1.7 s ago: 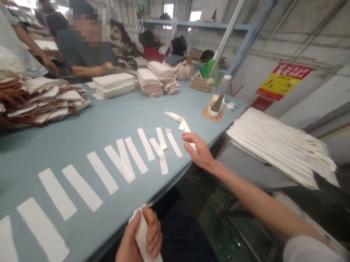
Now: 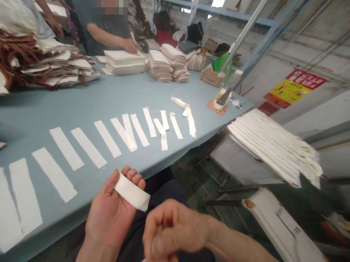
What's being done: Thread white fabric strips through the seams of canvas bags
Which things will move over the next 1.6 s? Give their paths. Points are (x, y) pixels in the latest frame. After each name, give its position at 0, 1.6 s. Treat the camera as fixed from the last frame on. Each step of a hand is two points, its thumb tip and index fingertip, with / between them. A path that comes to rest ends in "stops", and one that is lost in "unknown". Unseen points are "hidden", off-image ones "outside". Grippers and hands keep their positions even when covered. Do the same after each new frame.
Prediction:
left hand: (121, 174)/(124, 169) (141, 169)/(146, 178)
right hand: (146, 223)/(148, 233) (161, 181)/(166, 194)

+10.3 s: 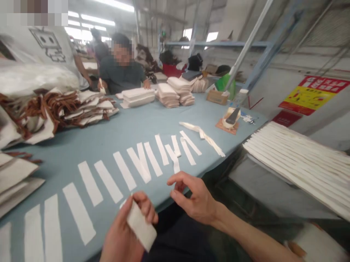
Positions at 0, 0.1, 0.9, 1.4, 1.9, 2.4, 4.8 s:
bundle of white fabric strips: hidden (140, 222) (144, 239) (145, 238) (140, 227) (146, 246) hidden
white fabric strip: hidden hidden hidden (159, 224) (165, 227) (153, 206) (170, 162)
right hand: (171, 195)/(169, 190) (163, 207)/(162, 200) (158, 233)/(166, 256) (165, 221)/(166, 232) (166, 221)/(171, 241) (155, 207)/(148, 200) (161, 153)/(163, 143)

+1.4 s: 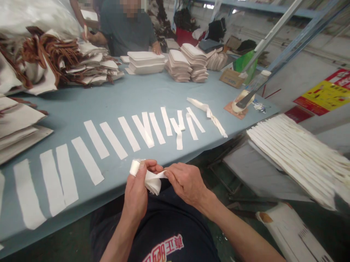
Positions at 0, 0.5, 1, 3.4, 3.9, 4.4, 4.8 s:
bundle of white fabric strips: (148, 179) (143, 173) (149, 185) hidden hidden hidden hidden
white fabric strip: (159, 175) (164, 178) (156, 160) (175, 127) (174, 123) (142, 160) (138, 171)
left hand: (147, 161)/(153, 164) (154, 166)/(160, 173) (147, 173)/(164, 185) unknown
right hand: (166, 171)/(165, 181) (170, 167)/(170, 185) (160, 156)/(154, 151) (171, 111)/(172, 105) (169, 128)/(173, 116) (130, 163)/(125, 157) (120, 189)/(122, 169)

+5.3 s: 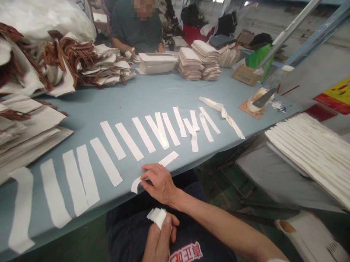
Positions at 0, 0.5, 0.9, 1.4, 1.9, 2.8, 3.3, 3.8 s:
bundle of white fabric strips: (158, 218) (157, 218) (156, 219) (164, 210) (175, 199) (170, 195) (174, 202) (180, 202)
white fabric strip: hidden hidden hidden hidden hidden (183, 195) (191, 194) (193, 193)
left hand: (169, 215)/(175, 227) (167, 214)/(174, 227) (165, 215)/(173, 226) (157, 181)/(163, 189) (172, 183)/(172, 180) (169, 179)/(172, 181) (174, 177)/(178, 187) (181, 183)/(181, 193)
right hand: (141, 180)/(141, 179) (133, 183)/(137, 176) (139, 185)/(137, 175) (179, 183)/(177, 179) (185, 203)/(187, 211) (189, 184)/(202, 203) (196, 179)/(201, 203) (205, 179)/(193, 198)

